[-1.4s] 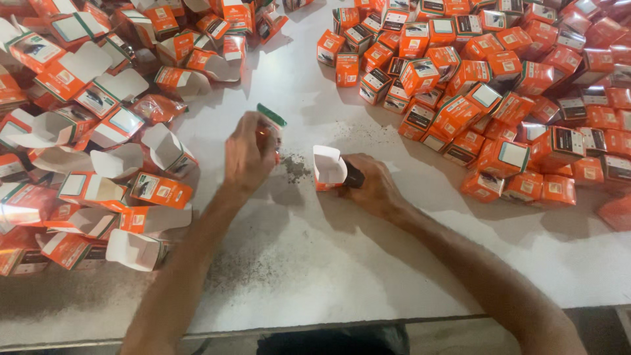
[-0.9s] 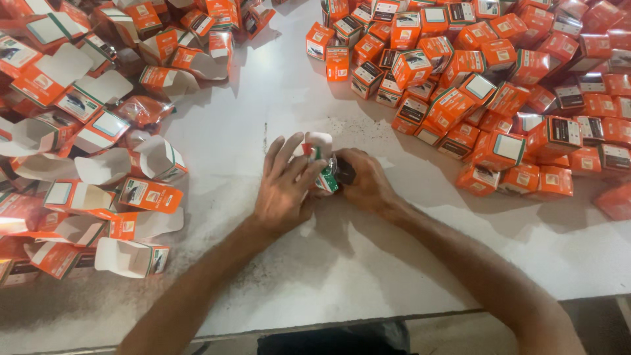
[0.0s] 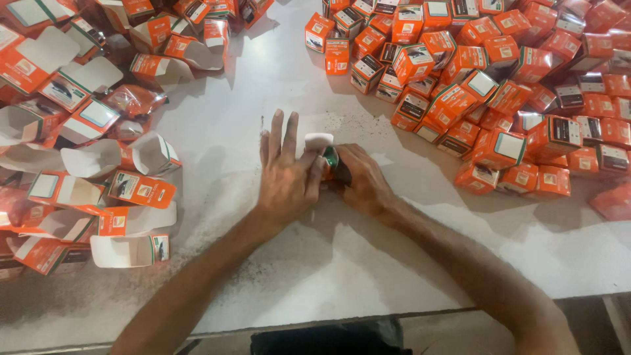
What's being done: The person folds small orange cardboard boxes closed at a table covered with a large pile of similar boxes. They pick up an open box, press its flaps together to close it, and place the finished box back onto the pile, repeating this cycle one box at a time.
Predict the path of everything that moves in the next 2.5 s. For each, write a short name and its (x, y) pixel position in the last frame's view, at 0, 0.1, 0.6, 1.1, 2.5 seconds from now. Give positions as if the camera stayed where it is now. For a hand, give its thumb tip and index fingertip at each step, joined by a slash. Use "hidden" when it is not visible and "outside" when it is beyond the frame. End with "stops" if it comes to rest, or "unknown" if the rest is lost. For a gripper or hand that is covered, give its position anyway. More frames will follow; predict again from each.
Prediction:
small orange cardboard box: (323, 162) (324, 160) (319, 164) (310, 162) (325, 174)
left hand: (318, 162)/(318, 149) (316, 160)/(318, 147) (316, 160)/(319, 146) (313, 161)/(312, 149) (309, 198)/(315, 186)

